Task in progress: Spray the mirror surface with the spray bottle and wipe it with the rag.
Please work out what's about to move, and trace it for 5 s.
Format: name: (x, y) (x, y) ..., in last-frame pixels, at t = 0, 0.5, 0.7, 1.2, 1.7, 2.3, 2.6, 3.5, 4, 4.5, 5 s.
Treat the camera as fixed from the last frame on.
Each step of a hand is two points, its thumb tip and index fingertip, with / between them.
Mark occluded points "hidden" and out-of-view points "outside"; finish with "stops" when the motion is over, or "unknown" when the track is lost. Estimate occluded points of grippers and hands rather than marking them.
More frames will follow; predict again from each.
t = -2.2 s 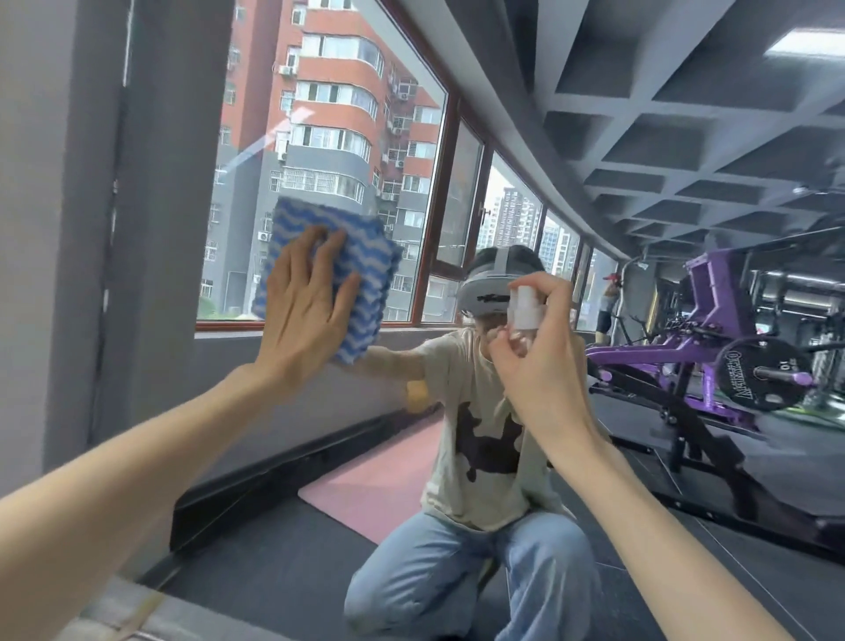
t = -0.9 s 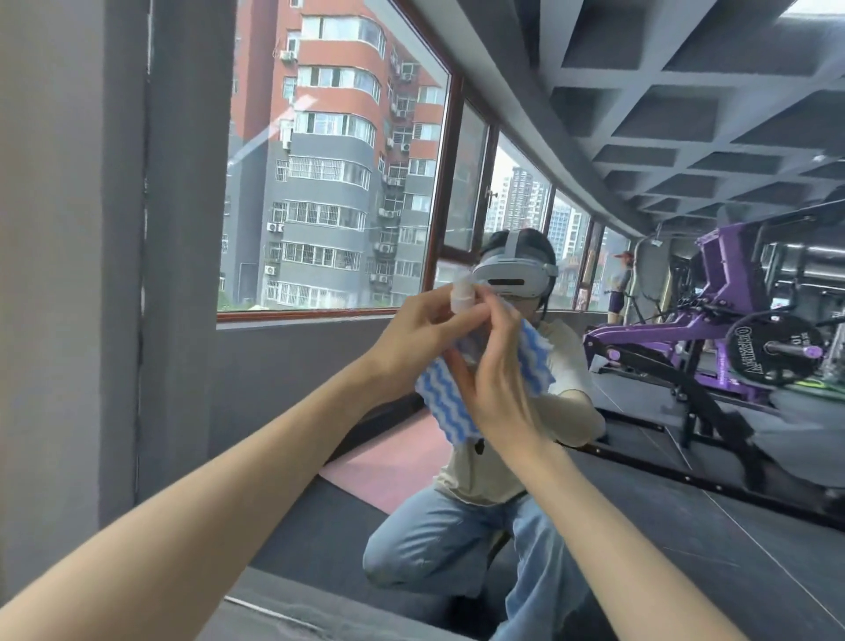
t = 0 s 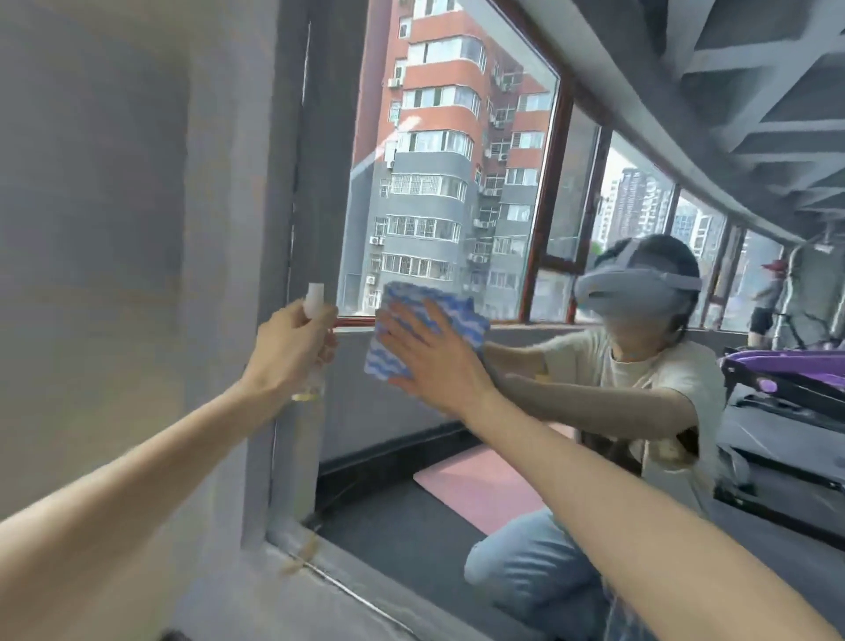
blue and white wavy-striped rag: (425, 333) (351, 287) (343, 396) (631, 313) (484, 458) (456, 548) (418, 554) (350, 527) (517, 534) (578, 292) (551, 317)
small clear spray bottle with white nozzle: (312, 344) (264, 396) (280, 400) (424, 369) (375, 466) (332, 531) (289, 505) (269, 495) (391, 510) (405, 393) (504, 270)
left hand: (332, 307)/(336, 324) (288, 360)/(282, 387) (300, 364)/(299, 387) (442, 330)/(443, 352) (393, 431)/(387, 448) (354, 498)/(342, 504) (304, 477)/(295, 482) (281, 509)/(271, 481) (404, 523)/(397, 495) (425, 407)/(407, 371) (529, 287)/(514, 244)
right hand: (404, 366)/(401, 322) (327, 343)/(322, 318) (328, 419)/(312, 395) (579, 322)/(606, 262) (478, 476)/(457, 440) (460, 587)/(429, 556) (439, 595)/(403, 566) (339, 557)/(315, 525) (487, 556)/(477, 508) (526, 307)/(537, 253) (534, 337)/(513, 297)

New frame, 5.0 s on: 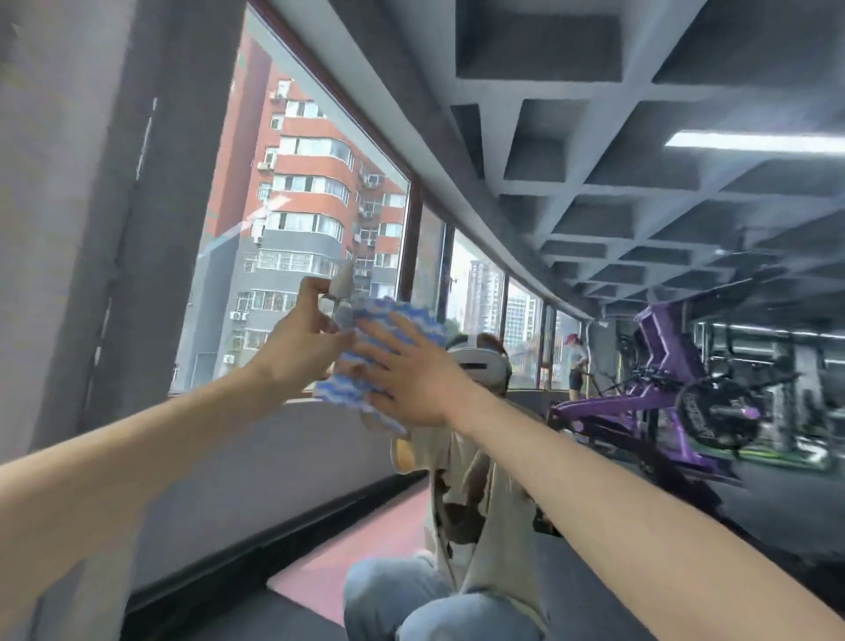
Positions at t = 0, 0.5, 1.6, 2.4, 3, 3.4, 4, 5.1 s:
blue and white wavy-striped rag: (383, 359) (519, 303) (659, 294) (589, 287) (615, 307) (590, 302) (673, 211) (733, 193)
small clear spray bottle with white nozzle: (333, 315) (363, 300) (380, 271) (391, 252) (594, 275) (670, 275) outside outside
left hand: (355, 329)/(341, 293) (391, 309)/(370, 277) (413, 279)/(387, 246) (424, 263)/(398, 232) (624, 277)/(599, 269) (640, 310)/(611, 272) (684, 244)/(684, 185) (780, 183)/(756, 169)
right hand: (368, 377)/(351, 344) (484, 324)/(481, 273) (595, 299)/(624, 280) (533, 272)/(567, 231) (630, 240)/(577, 251) (655, 250)/(642, 268) (841, 243)/outside outside

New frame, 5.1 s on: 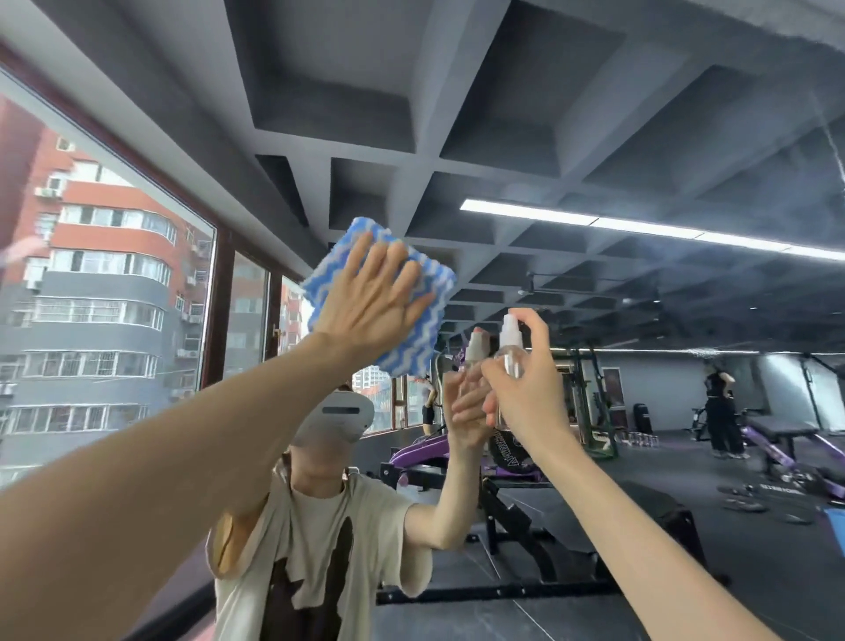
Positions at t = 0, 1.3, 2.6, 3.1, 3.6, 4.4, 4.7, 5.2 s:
blue and white wavy-striped rag: (380, 296) outside outside outside outside outside outside outside
small clear spray bottle with white nozzle: (510, 363) outside (67, 397) (113, 415) (16, 427) outside outside outside
left hand: (417, 288)/(397, 273) outside outside outside outside/(69, 422) outside outside outside
right hand: (482, 356)/(500, 312) outside (43, 360)/(86, 345) (95, 382)/(132, 362) (28, 419)/(20, 404) outside outside outside

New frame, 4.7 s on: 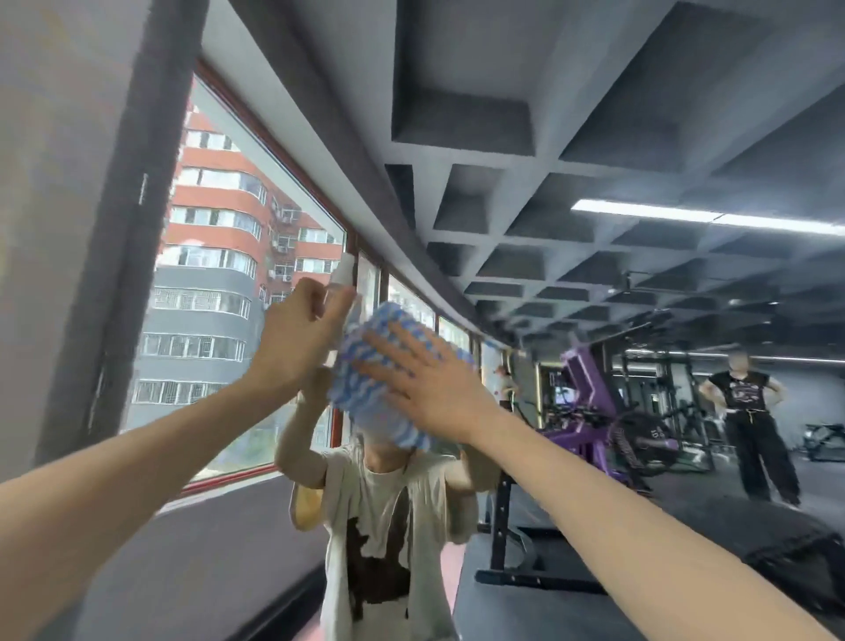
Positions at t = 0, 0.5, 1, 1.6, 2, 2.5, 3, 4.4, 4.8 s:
blue and white wavy-striped rag: (396, 373) (382, 316) (253, 389) (236, 262) (296, 271) (380, 331) (297, 392) outside outside
small clear spray bottle with white nozzle: (333, 307) (165, 347) (79, 371) (102, 357) (104, 361) (118, 370) (166, 328) outside outside
left hand: (356, 283)/(335, 310) (188, 318)/(167, 338) (100, 354)/(78, 368) (115, 351)/(116, 344) (112, 352)/(111, 342) (126, 358)/(117, 354) (180, 318)/(164, 322) outside outside
right hand: (387, 379)/(365, 346) (354, 309)/(366, 264) (214, 398)/(203, 351) (200, 264)/(196, 219) (259, 272)/(264, 235) (349, 324)/(368, 281) (276, 412)/(250, 382) outside outside

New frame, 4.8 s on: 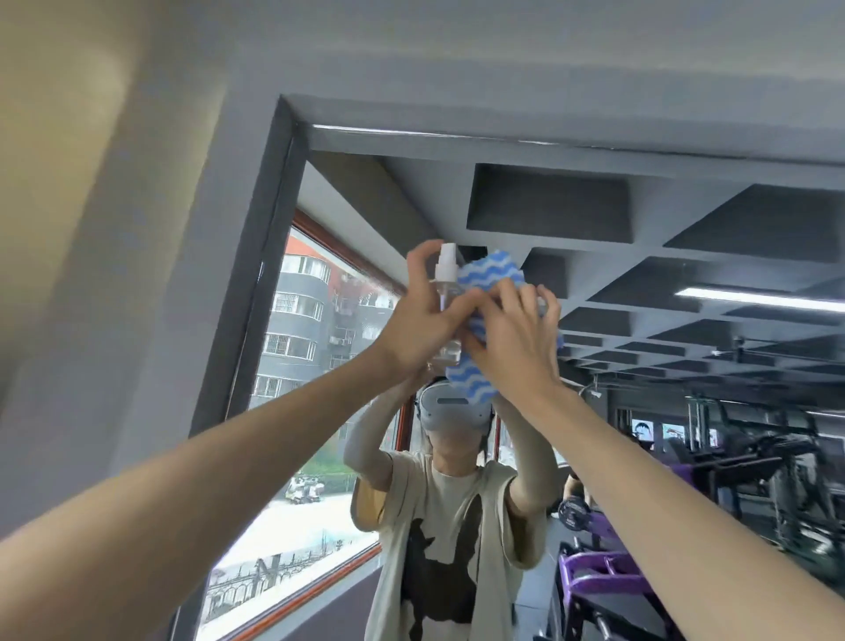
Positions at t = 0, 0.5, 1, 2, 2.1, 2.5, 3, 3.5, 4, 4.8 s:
blue and white wavy-striped rag: (499, 321) (473, 329) (478, 323) (564, 281) (611, 371) (581, 370) (527, 296) (546, 312) (529, 336) (333, 259)
small clear spray bottle with white nozzle: (446, 304) (470, 299) (609, 345) (731, 372) (738, 367) (706, 373) (647, 352) (671, 339) (692, 371) (564, 333)
left hand: (483, 293)/(451, 247) (488, 287)/(468, 257) (499, 337)/(483, 311) (613, 309)/(613, 264) (634, 411)/(666, 376) (601, 408)/(627, 374) (521, 283)/(551, 252) (594, 336)/(587, 282) (574, 375)/(581, 317) (370, 250)/(345, 212)
right hand: (464, 325)/(476, 310) (453, 331)/(493, 239) (581, 322)/(607, 285) (698, 357)/(724, 320) (705, 357)/(728, 312) (674, 358)/(697, 318) (609, 337)/(633, 293) (642, 322)/(673, 287) (657, 345)/(691, 313) (538, 325)/(552, 279)

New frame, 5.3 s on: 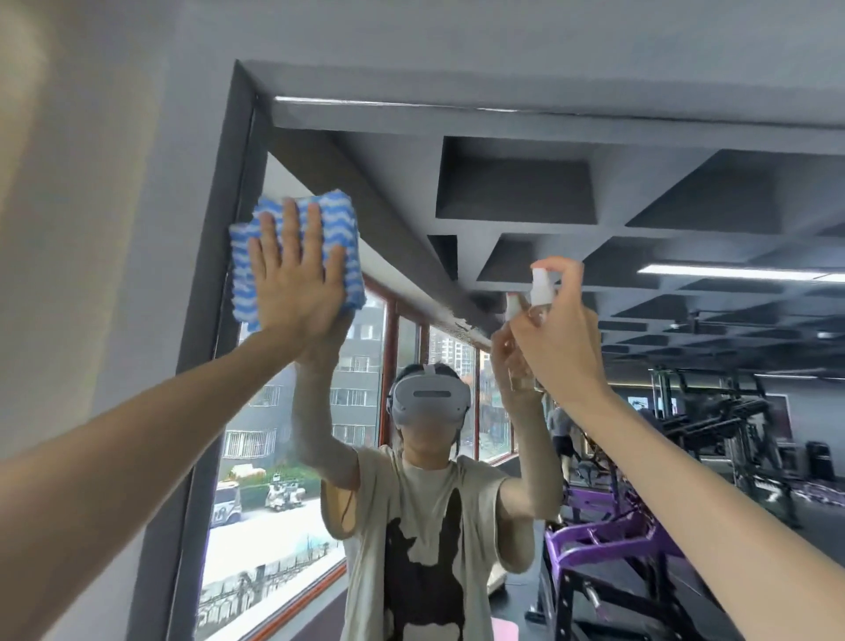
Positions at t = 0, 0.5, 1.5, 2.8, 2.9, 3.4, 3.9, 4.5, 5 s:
blue and white wavy-striped rag: (297, 259) (379, 214) (816, 233) (644, 280) (531, 263) (309, 282) (542, 388) (331, 294) (386, 207)
small clear spray bottle with white nozzle: (541, 322) (591, 317) outside outside outside (671, 341) (700, 365) (534, 339) (603, 376)
left hand: (338, 245)/(307, 202) (428, 206)/(406, 158) outside (698, 283)/(662, 233) (575, 259)/(537, 217) (343, 271)/(305, 231) (578, 424)/(592, 368) (374, 304)/(366, 252) (428, 200)/(410, 156)
right hand: (510, 307)/(533, 266) (562, 299)/(585, 260) outside outside outside (649, 329)/(670, 286) (671, 339)/(705, 303) (506, 332)/(538, 280) (569, 352)/(601, 313)

